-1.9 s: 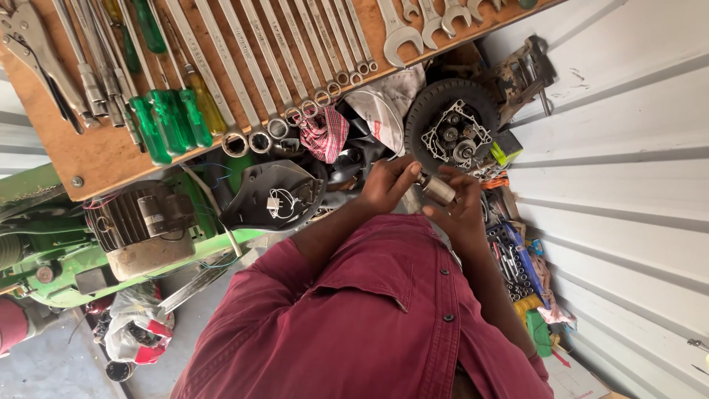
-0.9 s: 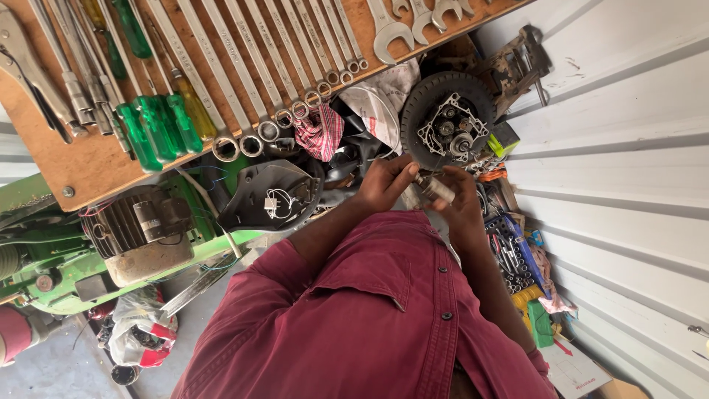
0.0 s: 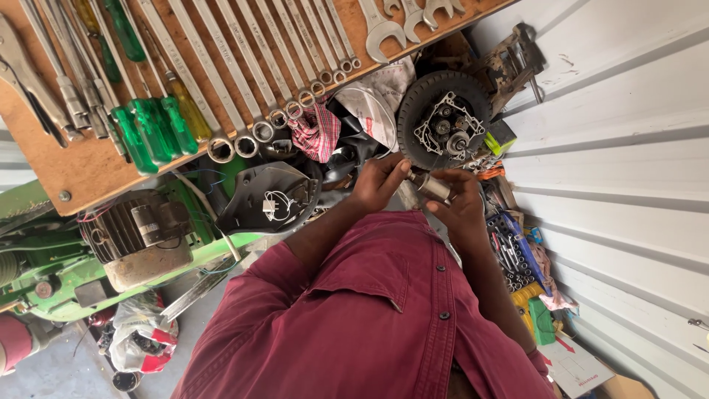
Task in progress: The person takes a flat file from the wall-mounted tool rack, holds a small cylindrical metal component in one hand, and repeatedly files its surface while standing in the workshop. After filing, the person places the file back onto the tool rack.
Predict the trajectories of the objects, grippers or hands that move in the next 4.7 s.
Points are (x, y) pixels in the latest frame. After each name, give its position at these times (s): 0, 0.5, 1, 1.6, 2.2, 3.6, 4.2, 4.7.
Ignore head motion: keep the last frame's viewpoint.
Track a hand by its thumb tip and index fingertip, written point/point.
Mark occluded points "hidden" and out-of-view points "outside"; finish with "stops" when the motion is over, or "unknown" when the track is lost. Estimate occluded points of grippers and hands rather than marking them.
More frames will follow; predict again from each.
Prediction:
left hand: (407, 163)/(405, 174) (415, 162)/(409, 170) (414, 159)/(407, 171) (410, 159)/(405, 170) (411, 161)/(405, 168) (413, 163)/(403, 167) (433, 176)/(414, 170) (432, 180)/(413, 172)
right hand: (433, 202)/(445, 173) (419, 203)/(435, 180) (429, 200)/(448, 174) (448, 184)/(432, 178) (444, 183)/(426, 190) (430, 195)/(438, 175) (465, 181)/(435, 179) (460, 185)/(425, 192)

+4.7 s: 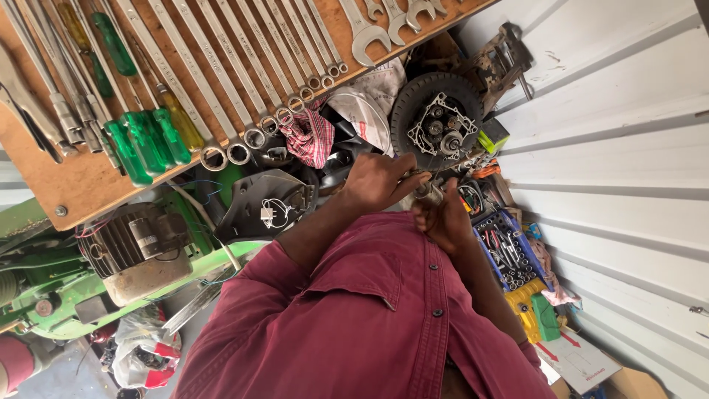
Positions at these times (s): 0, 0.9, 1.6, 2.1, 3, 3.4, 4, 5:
small cylindrical metal component: (430, 194) (430, 192) (438, 187) (443, 180) (430, 183) (430, 191) (421, 181) (421, 183)
left hand: (426, 179)/(407, 173) (426, 179)/(409, 173) (393, 142)/(397, 161) (395, 147)/(397, 164) (405, 157)/(419, 147) (408, 164)/(425, 159) (397, 152)/(418, 151) (401, 154)/(422, 154)
right hand: (455, 186)/(421, 193) (448, 189)/(430, 194) (434, 188)/(432, 181) (444, 191)/(446, 169) (429, 199)/(441, 175) (453, 186)/(434, 205) (458, 190)/(437, 209) (422, 199)/(436, 177)

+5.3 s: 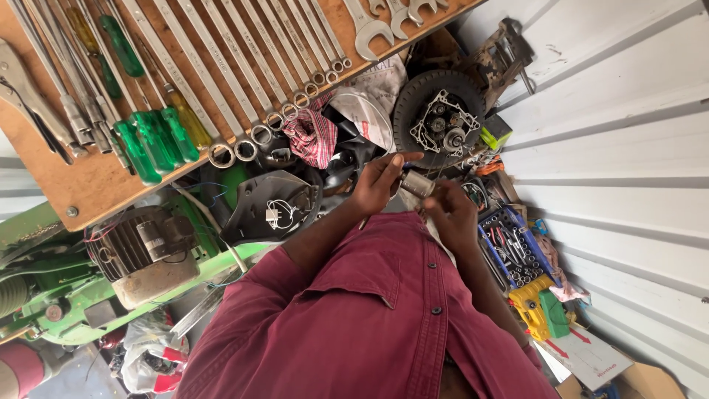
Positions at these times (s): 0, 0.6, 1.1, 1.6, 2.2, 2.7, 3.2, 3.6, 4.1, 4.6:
small cylindrical metal component: (418, 184) (419, 187) (422, 186) (422, 186) (420, 183) (420, 181) (418, 180) (419, 182) (418, 184) (425, 197)
left hand: (397, 159)/(419, 158) (400, 160)/(422, 158) (407, 162)/(412, 158) (407, 163)/(418, 159) (407, 158)/(416, 157) (407, 159)/(417, 156) (405, 158)/(416, 155) (407, 159)/(417, 156) (408, 163)/(415, 161) (419, 184)/(423, 176)
right hand: (428, 199)/(434, 186) (417, 207)/(433, 180) (421, 203)/(438, 181) (473, 193)/(437, 202) (423, 199)/(439, 180) (415, 200)/(436, 175) (449, 190)/(429, 194) (434, 191)/(428, 188) (412, 199)/(428, 179) (444, 181)/(413, 208)

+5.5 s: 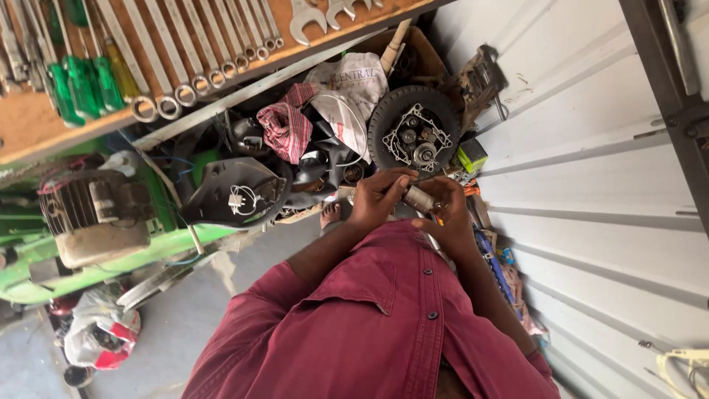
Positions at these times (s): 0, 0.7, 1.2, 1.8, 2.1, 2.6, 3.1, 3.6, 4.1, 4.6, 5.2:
small cylindrical metal component: (419, 199) (417, 202) (418, 208) (415, 206) (416, 206) (415, 208) (416, 210) (416, 210) (413, 210) (418, 223) (434, 193)
left hand: (406, 178)/(411, 175) (404, 182)/(410, 179) (404, 186)/(410, 183) (401, 184)/(409, 181) (396, 184)/(404, 181) (397, 185)/(402, 181) (396, 184)/(403, 183) (395, 187)/(401, 186) (392, 185)/(398, 183) (393, 181)/(402, 180) (384, 175)/(392, 174)
right hand: (417, 219)/(433, 181) (428, 207)/(422, 201) (439, 204)/(419, 210) (435, 212)/(419, 224) (427, 206)/(423, 195) (433, 201)/(414, 213) (433, 200)/(410, 213) (435, 202)/(410, 216) (428, 206)/(411, 219) (416, 204)/(409, 206) (421, 199)/(424, 184)

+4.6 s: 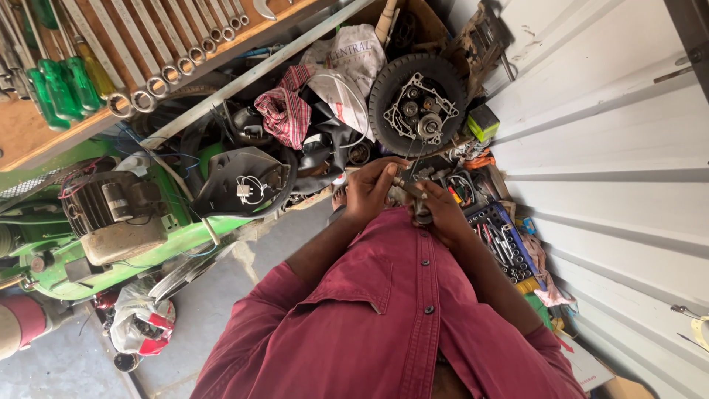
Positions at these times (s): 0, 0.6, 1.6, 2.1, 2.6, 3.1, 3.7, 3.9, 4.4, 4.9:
small cylindrical metal component: (422, 208) (437, 177) (422, 178) (420, 176) (422, 176) (422, 172) (420, 171) stops
slim metal file tool: (402, 185) (396, 177) (393, 165) (393, 160) (396, 160) (394, 158) stops
left hand: (392, 167)/(402, 165) (383, 161)/(392, 159) (384, 148)/(389, 146) (381, 142)/(388, 147) (384, 140)/(391, 141) (384, 139)/(390, 141) (380, 135)/(390, 144) stops
right hand: (419, 189)/(412, 191) (424, 184)/(427, 168) (417, 189)/(423, 170) (411, 187)/(425, 164) (411, 186)/(426, 164) (418, 183)/(432, 165) (421, 181)/(422, 184) (416, 186)/(433, 161) (413, 189)/(436, 155) (408, 190)/(431, 158)

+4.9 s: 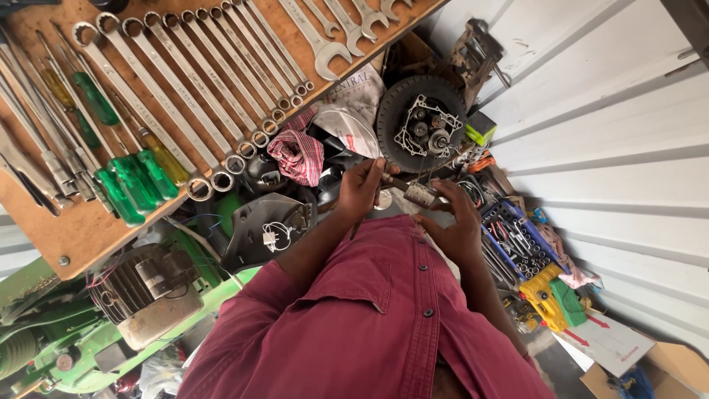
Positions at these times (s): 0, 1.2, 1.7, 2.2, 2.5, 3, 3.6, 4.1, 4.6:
left hand: (380, 161)/(394, 171) (392, 167)/(404, 180) (393, 169)/(405, 180) (393, 169)/(403, 179) (391, 167)/(402, 176) (388, 167)/(401, 174) (390, 169)/(403, 177) (389, 168)/(401, 175) (385, 165)/(399, 174)
right hand: (416, 215)/(434, 183) (454, 199)/(437, 204) (441, 203)/(436, 197) (433, 211)/(437, 194) (438, 212)/(433, 222) (414, 217)/(432, 186) (468, 203)/(428, 225) (413, 212)/(426, 193) (408, 216)/(426, 188)

